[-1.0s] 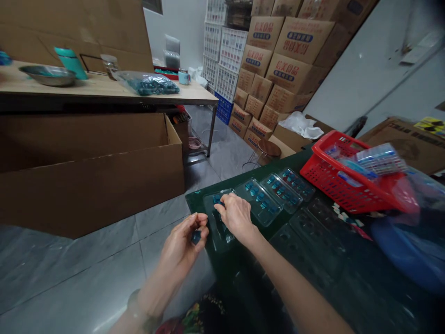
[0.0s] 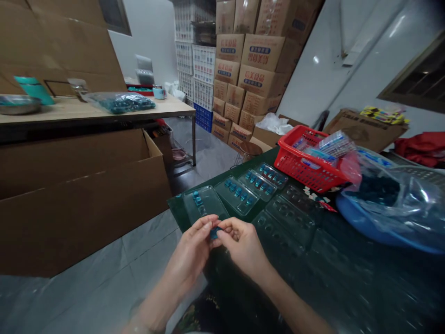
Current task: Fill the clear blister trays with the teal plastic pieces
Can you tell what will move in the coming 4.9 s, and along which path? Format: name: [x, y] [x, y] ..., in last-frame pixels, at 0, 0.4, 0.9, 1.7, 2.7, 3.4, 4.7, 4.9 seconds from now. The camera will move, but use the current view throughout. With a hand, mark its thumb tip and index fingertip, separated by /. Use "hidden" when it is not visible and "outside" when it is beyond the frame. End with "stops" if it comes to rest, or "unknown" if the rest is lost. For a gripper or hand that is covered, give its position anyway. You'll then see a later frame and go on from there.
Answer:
teal plastic piece: [215, 233] [234, 246] [246, 262] [257, 282] [257, 261] [250, 280] [214, 214] [206, 209]
left hand: [210, 224]/[217, 218] [232, 244]/[232, 241] [245, 255]/[245, 258] [258, 261]/[257, 269] [255, 261]/[259, 265] [254, 280]/[260, 281] [224, 276]/[233, 272] [222, 276]/[231, 271]
right hand: [222, 232]/[217, 231] [237, 248]/[233, 245] [252, 268]/[246, 281] [265, 288]/[261, 291] [266, 271]/[264, 279] [256, 286]/[250, 279] [210, 215]/[211, 211] [205, 211]/[206, 207]

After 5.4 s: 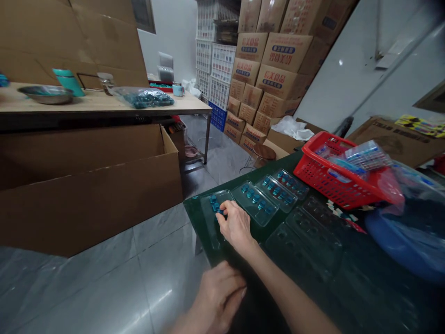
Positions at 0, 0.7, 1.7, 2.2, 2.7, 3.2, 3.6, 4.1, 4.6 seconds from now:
teal plastic piece: hidden hidden hidden hidden [283, 263] [275, 275] [254, 281] [237, 265] [223, 229]
left hand: [243, 293]/[253, 290] [241, 289]/[251, 288] [241, 286]/[250, 287] [243, 285]/[252, 283] [253, 280]/[256, 275] [258, 284]/[260, 260] [252, 285]/[249, 291] [233, 259]/[232, 255] [214, 258]/[219, 251]
right hand: [220, 213]/[220, 210] [222, 219]/[219, 215] [215, 222]/[216, 217] [234, 221]/[238, 204] [287, 269]/[283, 265] [283, 278]/[281, 285] [260, 278]/[259, 284] [246, 278]/[238, 272] [228, 230]/[223, 227]

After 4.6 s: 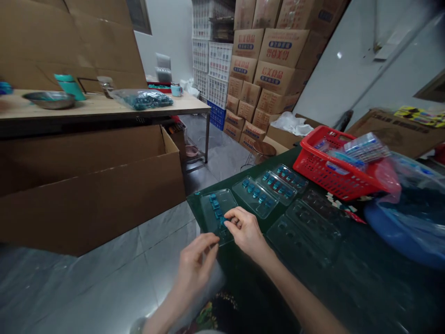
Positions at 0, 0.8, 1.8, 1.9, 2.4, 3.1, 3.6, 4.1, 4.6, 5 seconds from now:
teal plastic piece: hidden hidden hidden hidden [293, 259] [245, 259] [231, 249] [228, 233] [225, 232] [222, 230]
left hand: [217, 247]/[221, 241] [220, 251]/[225, 245] [218, 246]/[221, 237] [220, 245]/[222, 235] [239, 259]/[244, 250] [241, 264]/[241, 267] [228, 255]/[229, 260] [219, 248]/[220, 243] [220, 250]/[224, 247] [216, 236]/[220, 228]
right hand: [229, 222]/[225, 219] [223, 224]/[219, 222] [318, 264]/[313, 267] [314, 274]/[304, 266] [294, 263]/[290, 261] [250, 271]/[244, 253] [237, 256]/[234, 250] [235, 236]/[230, 233] [233, 233]/[225, 231] [231, 232]/[223, 233]

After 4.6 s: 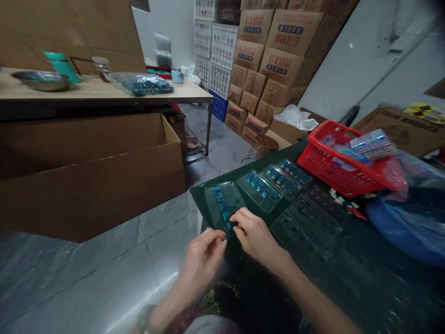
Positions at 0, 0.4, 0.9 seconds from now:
left hand: [225, 242]/[229, 239] [221, 228]/[226, 220] [230, 216]/[234, 217]

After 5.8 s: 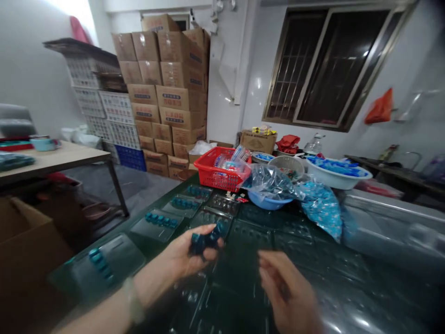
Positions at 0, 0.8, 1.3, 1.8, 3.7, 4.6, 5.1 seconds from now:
handful of teal plastic pieces: [207, 240] [171, 267] [174, 275] [173, 276] [162, 266] [170, 272] [172, 275]
teal plastic piece: hidden [193, 247] [187, 247] [194, 249] [211, 200] hidden hidden
left hand: [215, 225]/[217, 232] [183, 248]/[190, 246] [181, 253]/[186, 252] [183, 262]/[191, 253] [171, 255]/[174, 256] [180, 255]/[185, 251] [183, 257]/[185, 262]
right hand: [253, 271]/[248, 253] [200, 249]/[198, 246] [194, 251]/[192, 244] [199, 250]/[200, 246] [212, 199]/[214, 198] [188, 252]/[182, 249] [191, 253]/[183, 260]

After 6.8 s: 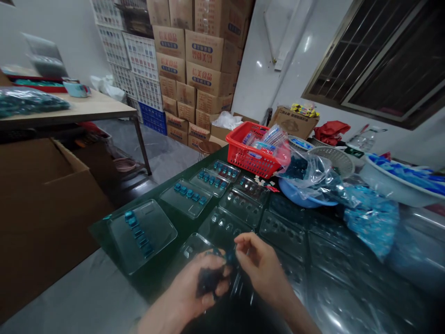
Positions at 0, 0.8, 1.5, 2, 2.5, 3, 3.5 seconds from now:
handful of teal plastic pieces: [211, 273] [199, 247] hidden hidden [195, 247] stops
teal plastic piece: [232, 253] [250, 178] [248, 182] stops
left hand: [221, 260]/[223, 262] [209, 236]/[215, 238] unknown
right hand: [241, 254]/[236, 247] [249, 176]/[250, 177] [247, 181]/[248, 180] stops

